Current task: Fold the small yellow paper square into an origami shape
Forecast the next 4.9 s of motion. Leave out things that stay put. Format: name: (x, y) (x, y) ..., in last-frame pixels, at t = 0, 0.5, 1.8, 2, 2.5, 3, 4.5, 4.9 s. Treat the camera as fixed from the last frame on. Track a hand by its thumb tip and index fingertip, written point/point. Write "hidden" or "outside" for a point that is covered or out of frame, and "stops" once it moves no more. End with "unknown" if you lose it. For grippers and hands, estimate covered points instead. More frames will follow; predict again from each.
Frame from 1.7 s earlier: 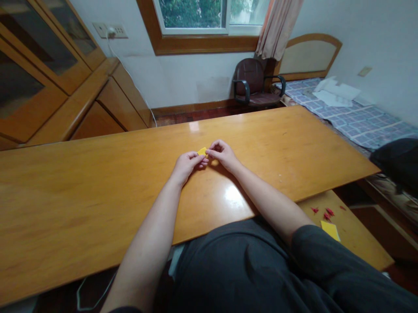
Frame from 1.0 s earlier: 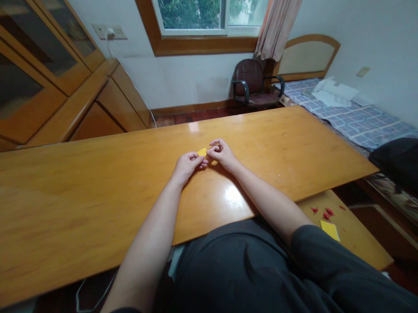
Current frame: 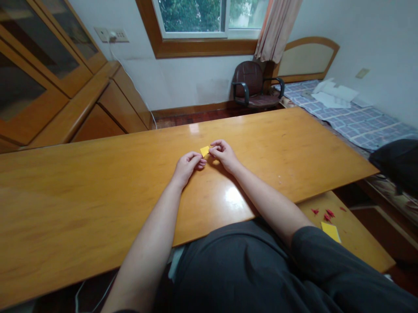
right hand: (209, 150)/(213, 146) (208, 152)/(209, 148) (208, 152)/(210, 151) (207, 153)/(209, 153) (205, 155)/(206, 155) stops

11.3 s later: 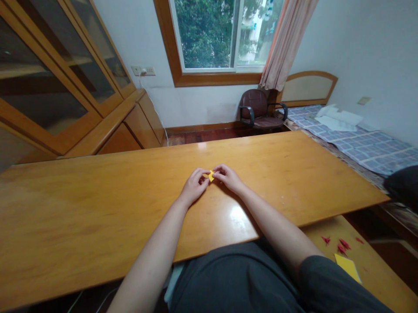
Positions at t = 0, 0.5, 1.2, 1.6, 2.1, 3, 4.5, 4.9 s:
right hand: (213, 175)/(214, 172) (213, 176)/(212, 175) (214, 177)/(211, 176) (211, 178)/(213, 174) (212, 176)/(212, 176) (211, 179)/(212, 180) stops

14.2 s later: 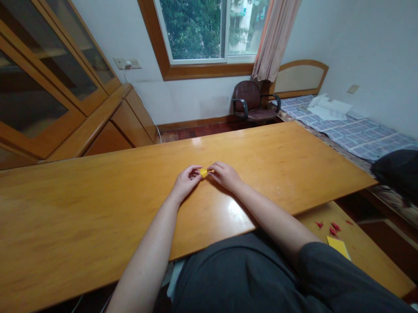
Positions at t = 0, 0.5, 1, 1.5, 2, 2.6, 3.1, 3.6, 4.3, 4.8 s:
right hand: (209, 173)/(208, 172) (208, 175)/(207, 173) (207, 180)/(203, 175) (205, 182)/(205, 175) (207, 177)/(207, 175) (208, 175)/(208, 174) stops

